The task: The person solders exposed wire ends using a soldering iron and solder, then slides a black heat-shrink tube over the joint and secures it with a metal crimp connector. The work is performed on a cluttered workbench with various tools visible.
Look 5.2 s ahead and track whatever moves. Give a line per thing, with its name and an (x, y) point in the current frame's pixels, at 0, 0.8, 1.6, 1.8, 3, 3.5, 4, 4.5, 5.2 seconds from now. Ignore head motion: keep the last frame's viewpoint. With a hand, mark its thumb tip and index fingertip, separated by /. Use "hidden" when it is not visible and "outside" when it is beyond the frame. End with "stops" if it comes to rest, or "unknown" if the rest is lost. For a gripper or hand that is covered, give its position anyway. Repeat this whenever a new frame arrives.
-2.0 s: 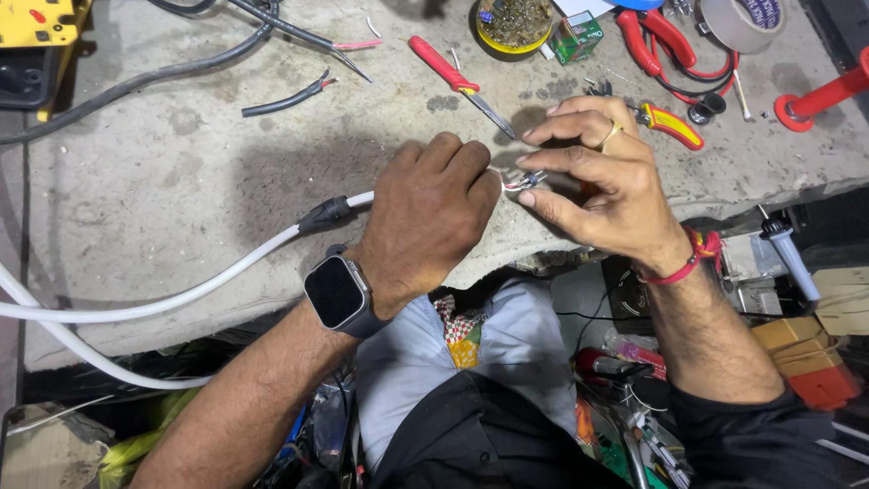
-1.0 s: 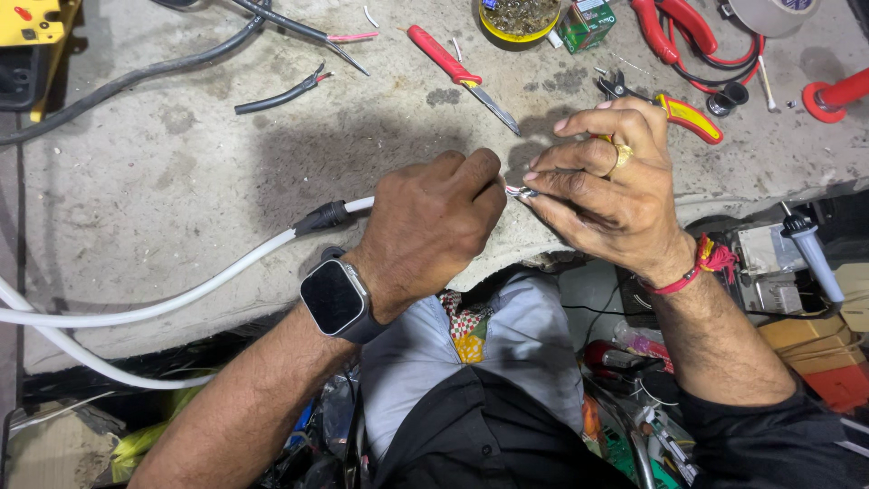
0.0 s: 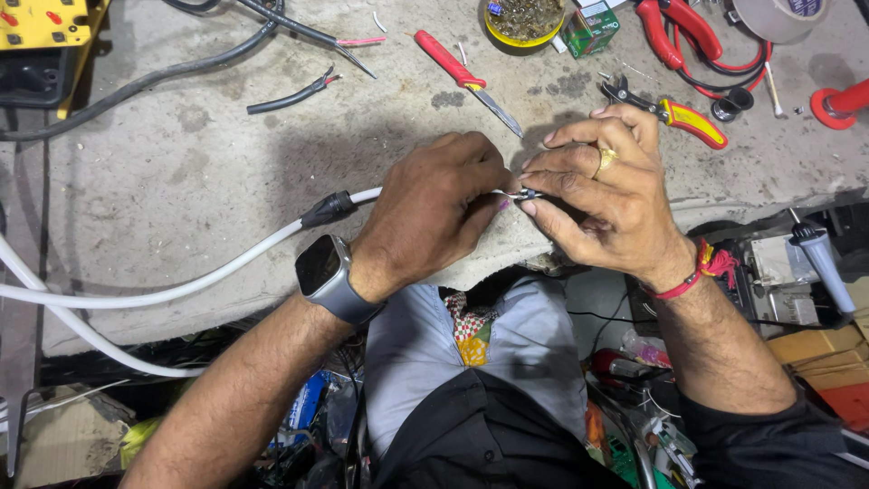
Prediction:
white cable with pin connector end: (364, 196) (369, 193) (369, 191) (375, 187) (421, 157) stops
small black plastic sleeve: hidden hidden outside outside outside (458, 42) (421, 88) (484, 94) (504, 118)
left hand: (498, 206)/(507, 186) (485, 198)/(497, 182) (478, 192)/(499, 174) (485, 194)/(499, 185) (423, 30)/outside (448, 53)/(457, 6) (410, 86)/(412, 76) (452, 99)/(463, 76) (463, 180)/(475, 111)
right hand: (524, 205)/(526, 185) (536, 198)/(548, 179) (529, 194)/(539, 166) (538, 205)/(539, 178) (442, 20)/(440, 2) (473, 65)/(468, 19) outside (508, 103)/(493, 84) (522, 109)/(508, 96)

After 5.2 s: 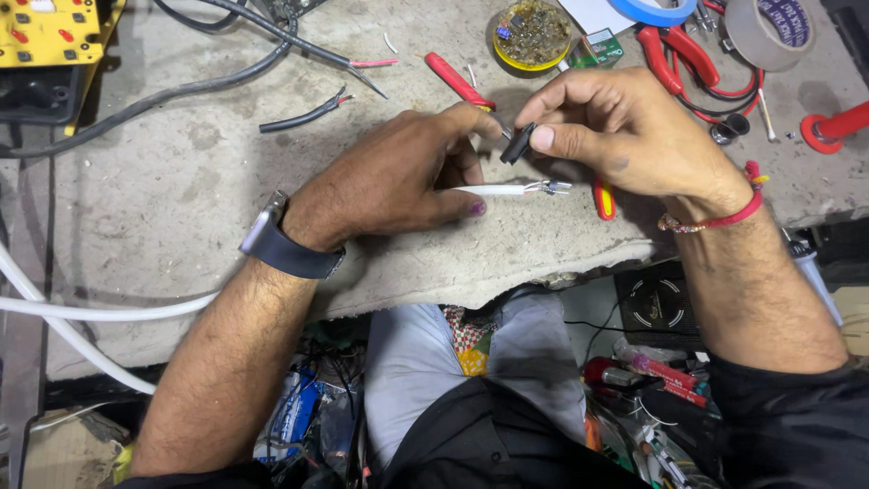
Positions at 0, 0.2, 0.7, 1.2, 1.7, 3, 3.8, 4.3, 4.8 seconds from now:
white cable with pin connector end: (482, 190) (482, 190) (482, 190) (484, 180) (465, 174) (430, 201) (464, 169) (426, 200) (473, 186)
small black plastic sleeve: (517, 144) (513, 139) (487, 156) (491, 166) (479, 158) (468, 177) (470, 179) (465, 188) (466, 172)
left hand: (478, 203)/(490, 137) (474, 200)/(478, 134) (483, 162)/(487, 133) (476, 163)/(477, 155) (470, 162)/(497, 154) (456, 164)/(479, 160) (461, 190)/(481, 152) (470, 176)/(471, 149) (465, 187)/(471, 152)
right hand: (536, 136)/(521, 123) (518, 135)/(503, 125) (502, 163)/(508, 99) (504, 198)/(516, 178) (496, 173)/(510, 152) (491, 161)/(493, 143) (488, 179)/(486, 157) (483, 180)/(488, 164) (501, 185)/(488, 177)

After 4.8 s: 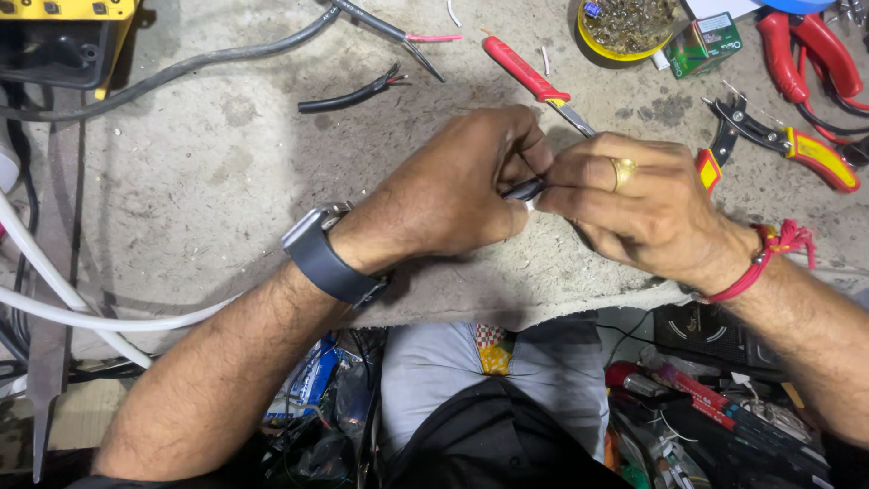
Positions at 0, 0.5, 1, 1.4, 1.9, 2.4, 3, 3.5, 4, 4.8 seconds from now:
white cable with pin connector end: (530, 205) (544, 178) (533, 189) (547, 175) (543, 164) (521, 181) (522, 163) (566, 159) (572, 146) (381, 216)
small black plastic sleeve: (524, 189) (537, 153) (553, 151) (562, 137) (540, 155) (527, 164) (529, 169) (549, 167) (556, 158) (560, 171)
left hand: (521, 208)/(533, 168) (541, 188)/(546, 114) (519, 165)/(524, 155) (532, 158)/(524, 139) (504, 162)/(500, 143) (490, 179)/(501, 172) (522, 198)/(522, 167) (530, 179)/(524, 172) (540, 183)/(545, 151) (538, 184)/(558, 164)
right hand: (564, 209)/(550, 200) (556, 176)/(555, 142) (566, 164)/(558, 145) (566, 159)/(558, 128) (550, 175)/(566, 148) (542, 174)/(539, 154) (553, 183)/(541, 146) (563, 202)/(554, 147) (595, 159)/(591, 129) (582, 183)/(581, 160)

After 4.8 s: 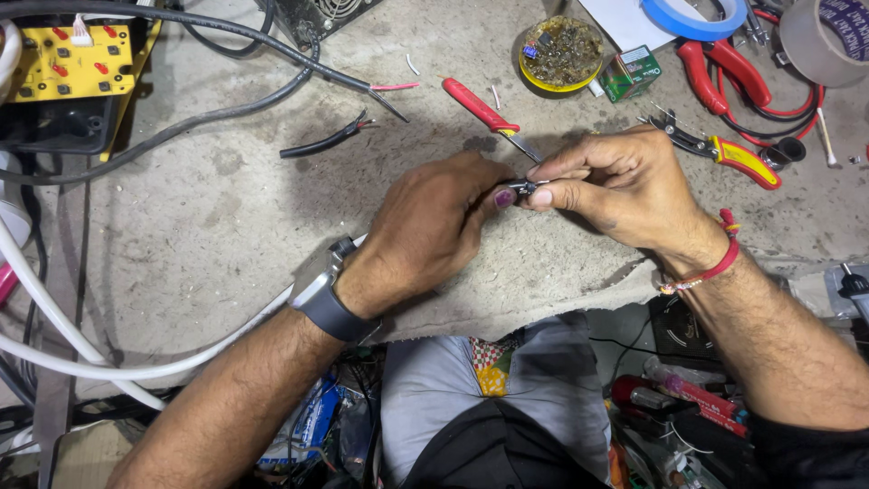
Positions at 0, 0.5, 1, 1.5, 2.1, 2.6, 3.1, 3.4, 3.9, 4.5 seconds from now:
white cable with pin connector end: (361, 240) (360, 237) (356, 233) (357, 224) (344, 212) (497, 190) (498, 212) (520, 185) (349, 221) (317, 201)
small black plastic sleeve: (517, 187) (517, 182) (514, 184) (524, 195) (507, 180) (505, 188) (512, 208) (508, 191) (507, 189) (479, 144)
left hand: (497, 200)/(512, 181) (489, 204)/(507, 169) (486, 199)/(495, 173) (496, 211)/(498, 188) (479, 197)/(486, 173) (478, 213)/(495, 167) (478, 225)/(473, 207) (487, 219)/(497, 174) (475, 213)/(488, 186) (467, 169)/(453, 153)
right hand: (540, 197)/(537, 177) (537, 196)/(533, 164) (546, 184)/(537, 172) (537, 193)/(533, 187) (524, 192)/(519, 171) (517, 202)/(520, 171) (528, 216)/(526, 194) (524, 201)/(524, 183) (551, 138)/(542, 94) outside

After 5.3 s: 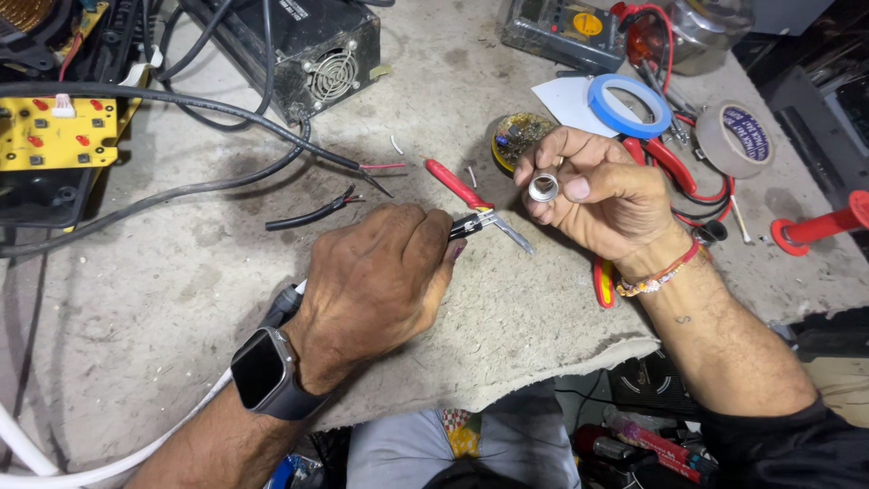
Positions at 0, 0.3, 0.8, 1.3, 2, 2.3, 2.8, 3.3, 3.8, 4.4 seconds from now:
white cable with pin connector end: (301, 288) (305, 288) (306, 287) (307, 284) (318, 283) (456, 225) (319, 279) (320, 284) (320, 285) (159, 475)
silver metal connector shell: (545, 186) (523, 201) (522, 203) (515, 209) (497, 222) (497, 212) (494, 224) (499, 236) (501, 223) (478, 256)
left hand: (454, 253)/(447, 228) (459, 254)/(450, 230) (458, 251)/(447, 223) (462, 247)/(446, 232) (446, 255)/(442, 236) (439, 247)/(434, 217) (441, 250)/(440, 235) (449, 260)/(448, 240) (441, 257)/(448, 236) (440, 256)/(467, 229)
right hand: (582, 186)/(554, 169) (556, 202)/(527, 176) (547, 203)/(519, 179) (537, 210)/(509, 187) (499, 245)/(483, 208) (494, 238)/(485, 201) (490, 249)/(482, 214) (486, 260)/(480, 225) (480, 249)/(475, 215) (462, 286)/(464, 241)

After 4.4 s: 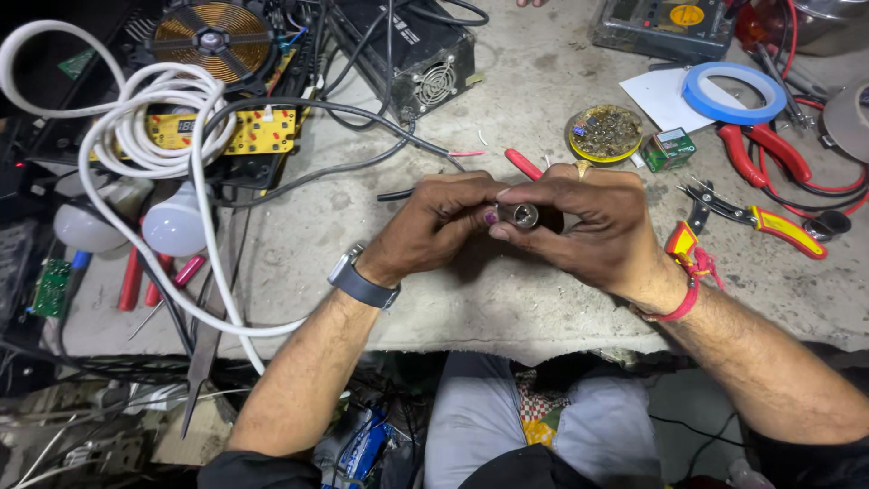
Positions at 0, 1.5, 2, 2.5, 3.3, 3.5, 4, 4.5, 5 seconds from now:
white cable with pin connector end: (292, 327) (482, 242) (456, 243) (420, 262) (536, 224) (540, 225) (533, 229) stops
small black plastic sleeve: hidden (528, 232) (519, 233) (538, 228) (545, 224) (549, 222) (542, 228) (536, 236) (546, 228)
silver metal connector shell: (523, 215) (559, 228) (538, 227) (558, 225) (566, 223) (568, 221) (559, 228) hidden hidden
left hand: (495, 217)/(518, 194) (448, 281)/(432, 211) (435, 282)/(417, 262) (512, 236)/(504, 242) (519, 226)/(506, 247) (520, 225)/(507, 244) (518, 229)/(515, 246) (516, 237)/(511, 256) (518, 239)/(525, 248)
right hand: (504, 235)/(504, 195) (534, 248)/(533, 218) (524, 245)/(518, 223) (530, 242)/(534, 221) (537, 239)/(541, 214) (541, 240)/(544, 216) (528, 250)/(536, 227) (523, 247)/(532, 226) (529, 241)/(538, 228)

